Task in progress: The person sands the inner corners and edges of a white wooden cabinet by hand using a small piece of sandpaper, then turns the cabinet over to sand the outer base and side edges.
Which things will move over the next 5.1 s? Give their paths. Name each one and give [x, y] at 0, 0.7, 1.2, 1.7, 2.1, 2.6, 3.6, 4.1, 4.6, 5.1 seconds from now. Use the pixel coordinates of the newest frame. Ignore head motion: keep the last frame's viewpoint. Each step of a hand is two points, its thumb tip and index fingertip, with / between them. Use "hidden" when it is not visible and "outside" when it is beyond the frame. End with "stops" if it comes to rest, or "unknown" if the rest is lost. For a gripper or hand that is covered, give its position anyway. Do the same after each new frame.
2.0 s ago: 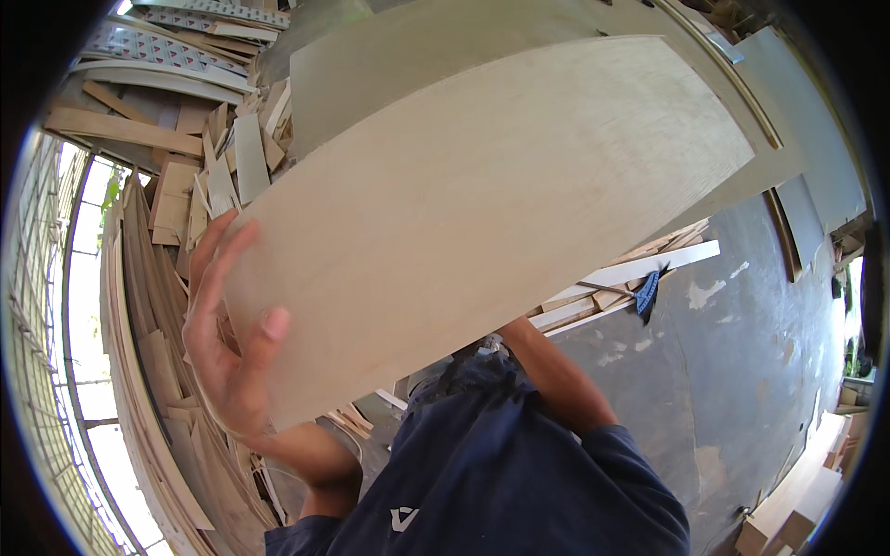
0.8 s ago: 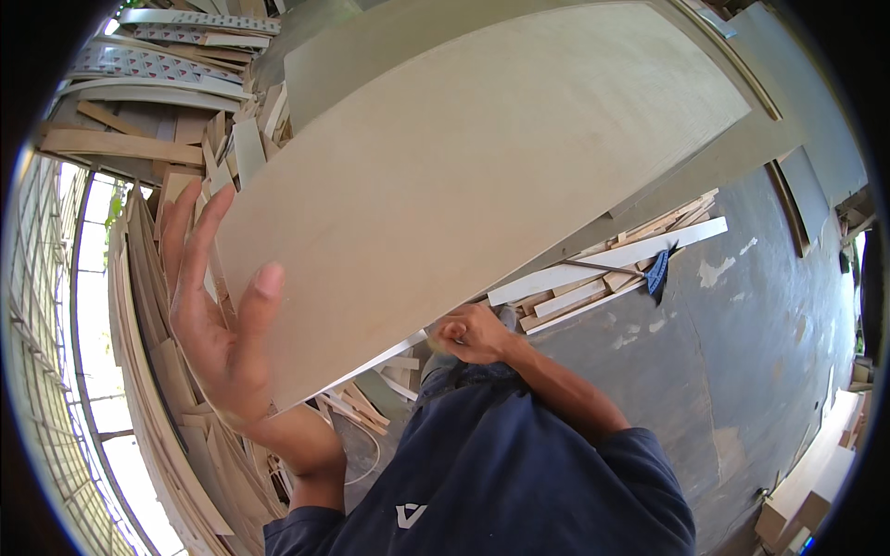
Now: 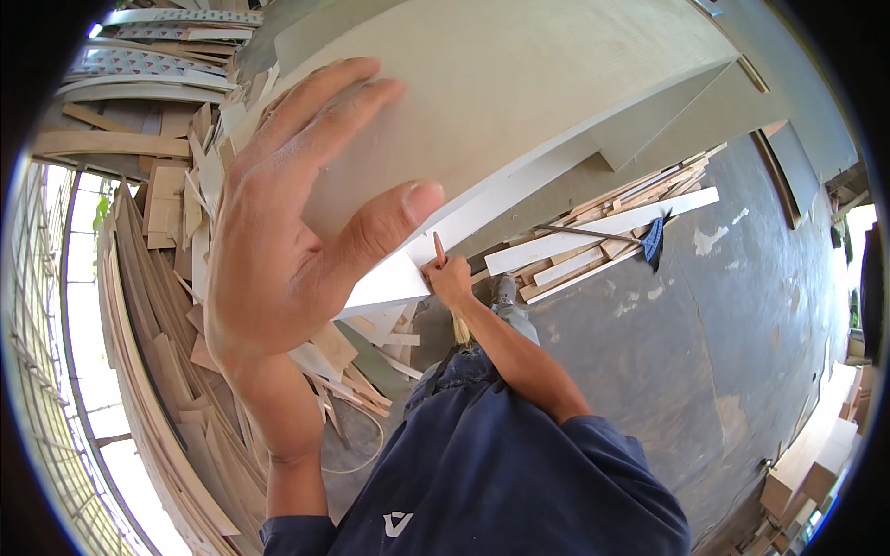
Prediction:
white-lined wooden cabinet: [466, 146] [464, 151] [487, 137] [516, 141] [470, 97] outside [448, 186] [461, 170] [400, 189] [373, 200]
paintbrush with orange handle: [451, 289] [466, 271] [497, 263] [550, 253] [540, 208] outside [423, 48] [845, 220] [682, 193] [658, 141]
left hand: [430, 198]/[387, 85] [421, 195]/[378, 87] [420, 192]/[371, 85] [588, 73]/[609, 2] [467, 8]/outside [91, 286]/[78, 270] [483, 251]/[490, 252] [447, 274]/[462, 274] [421, 280]/[437, 279] [424, 282]/[441, 281]
right hand: [423, 265]/[429, 274] [429, 265]/[441, 263] [467, 241]/[472, 245] [545, 216]/[540, 220] [520, 170]/[521, 181] outside [369, 171]/[377, 140] [820, 293]/[813, 218] [698, 218]/[681, 204] [658, 155]/[653, 156]

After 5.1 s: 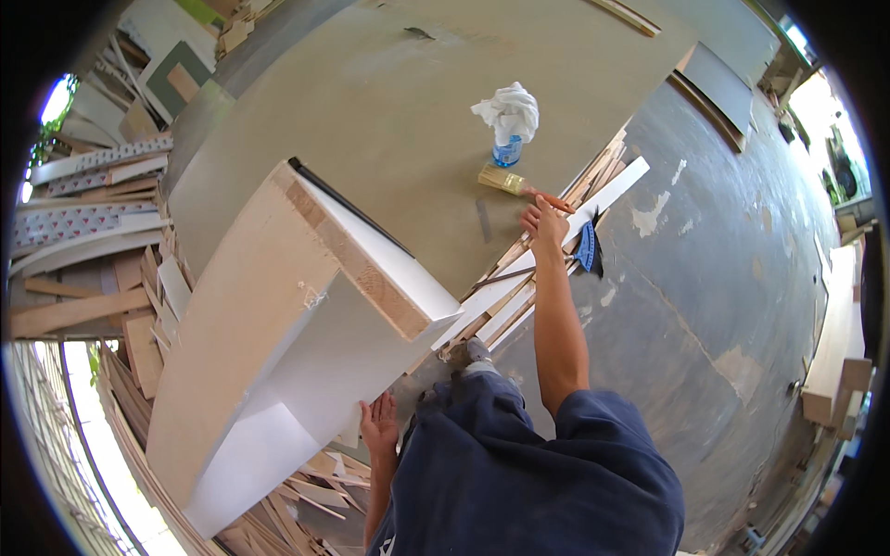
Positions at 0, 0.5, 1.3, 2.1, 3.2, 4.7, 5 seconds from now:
white-lined wooden cabinet: [292, 347] [304, 334] [296, 329] [302, 309] stops
small thin gray blade: [484, 220] [485, 216] [543, 331] [455, 320] [464, 312] [460, 312] [461, 320]
left hand: [356, 402]/[373, 392] [364, 402]/[378, 395] [457, 324]/[457, 321] [369, 404]/[370, 400] stops
right hand: [539, 194]/[534, 198] [484, 224]/[494, 220] [538, 333]/[541, 327] [456, 333]/[457, 324] [468, 315]/[469, 311] [467, 323]/[466, 314] [464, 328]/[463, 319]

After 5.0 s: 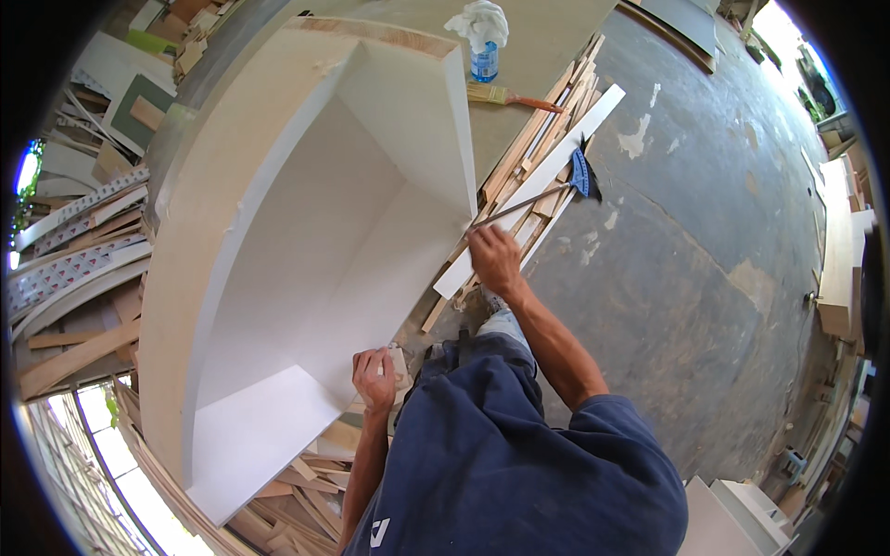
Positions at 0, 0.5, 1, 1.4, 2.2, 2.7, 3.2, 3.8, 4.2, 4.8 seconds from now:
small thin gray blade: [469, 231] [442, 259] [457, 242] [466, 222] [444, 263] [414, 303] [411, 305] [459, 239] [453, 247] [439, 266]
left hand: [385, 354]/[385, 350] [383, 354]/[382, 351] [384, 353]/[384, 350] [387, 352]/[386, 348] [388, 354]/[387, 347] [381, 367]/[380, 360] [379, 379]/[378, 364] stops
right hand: [474, 246]/[471, 236] [453, 268]/[452, 259] [461, 254]/[460, 242] [471, 244]/[469, 230] [448, 272]/[445, 263] [420, 308]/[421, 306] [416, 313]/[416, 308] [457, 246]/[460, 245] [457, 256]/[455, 249] [445, 276]/[443, 270]

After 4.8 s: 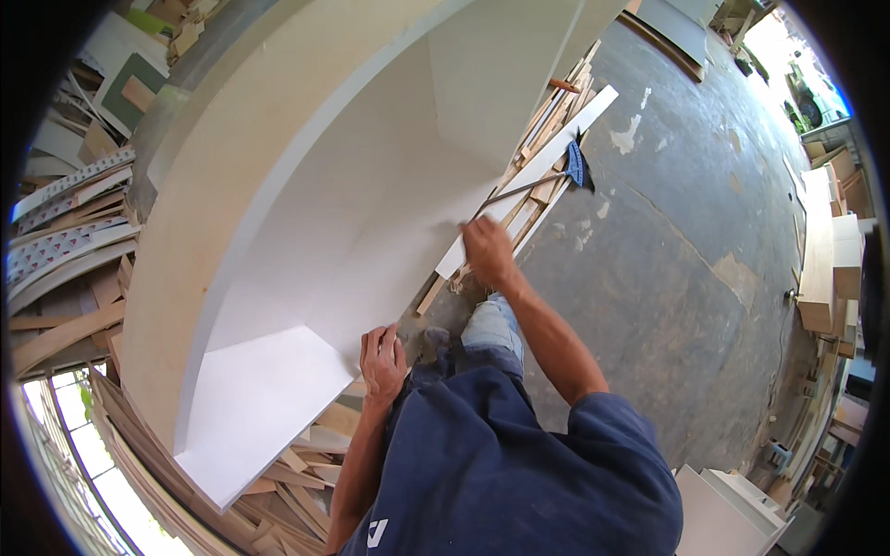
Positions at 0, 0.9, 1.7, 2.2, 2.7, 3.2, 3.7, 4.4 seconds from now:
white-lined wooden cabinet: [320, 222] [299, 237] [300, 243] [299, 247] [294, 253] [298, 248] [310, 252] [308, 251]
small thin gray blade: [460, 227] [394, 323] [459, 240] [390, 319] [477, 203] [416, 287] [393, 318] [403, 309]
left hand: [397, 340]/[396, 324] [396, 369]/[389, 348] [401, 389]/[393, 371] [403, 391]/[394, 373] [400, 390]/[393, 374] [398, 394]/[394, 375] [406, 393]/[400, 374] [409, 396]/[399, 375]
right hand: [465, 237]/[464, 230] [405, 322]/[405, 320] [459, 237]/[463, 237] [395, 329]/[401, 328] [476, 201]/[481, 201] [416, 294]/[419, 294] [395, 328]/[396, 327] [412, 309]/[413, 308]

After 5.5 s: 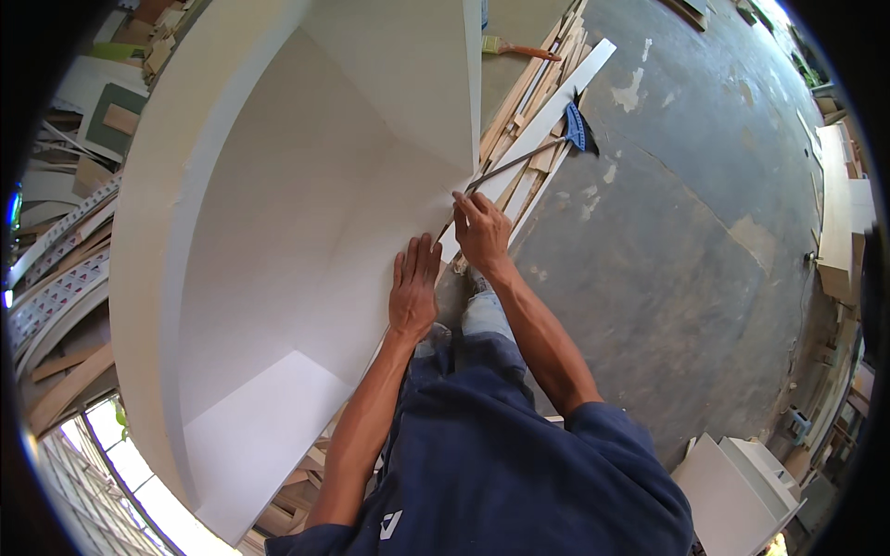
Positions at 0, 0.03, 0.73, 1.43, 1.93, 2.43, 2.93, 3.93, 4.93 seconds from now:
small thin gray blade: [456, 196] [454, 184] [443, 217] [426, 251] [469, 191] [461, 188] [444, 210] [444, 217] [446, 251]
left hand: [427, 282]/[433, 242] [424, 287]/[429, 247] [412, 309]/[414, 269] [409, 312]/[398, 276] [414, 298]/[419, 259] [413, 298]/[418, 256] [414, 299]/[419, 256] [416, 300]/[418, 257] [425, 283]/[405, 244]
right hand: [463, 204]/[460, 193] [463, 199]/[461, 188] [444, 238]/[442, 226] [433, 261]/[427, 251] [471, 204]/[470, 193] [465, 203]/[463, 192] [456, 227]/[452, 215] [455, 227]/[452, 215] [462, 258]/[457, 251]

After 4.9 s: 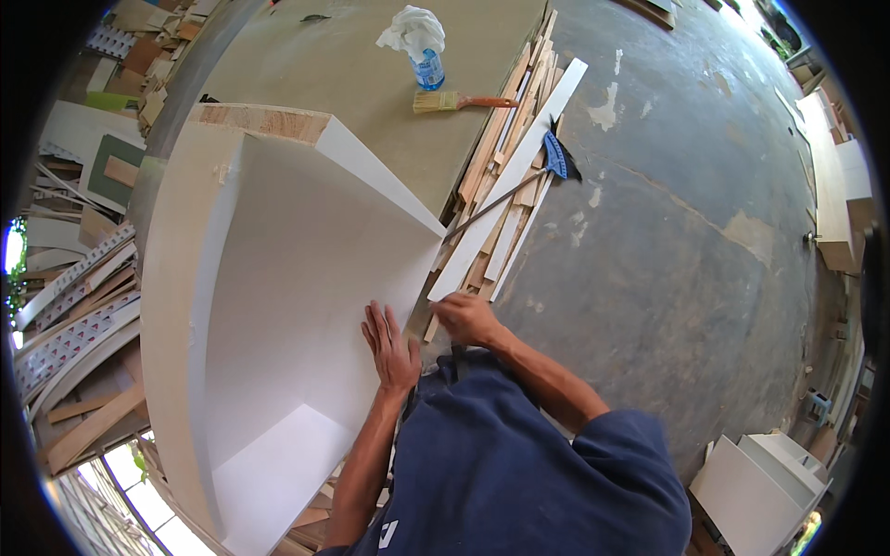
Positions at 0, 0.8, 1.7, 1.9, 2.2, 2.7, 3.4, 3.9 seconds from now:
small thin gray blade: [430, 306] [485, 260] [427, 253] [433, 238] [431, 239] [428, 237] [430, 240] [461, 279]
left hand: [413, 337]/[391, 304] [433, 264]/[430, 241] [424, 271]/[415, 246] [424, 271]/[415, 246] [423, 272]/[415, 247] [423, 273]/[407, 243] [421, 282]/[396, 249] [417, 274]/[399, 246]
right hand: [446, 311]/[440, 305] [488, 272]/[486, 261] [438, 259]/[436, 252] [443, 253]/[440, 244] [439, 256]/[437, 247] [442, 260]/[438, 245] [442, 264]/[440, 254] [468, 284]/[465, 278]

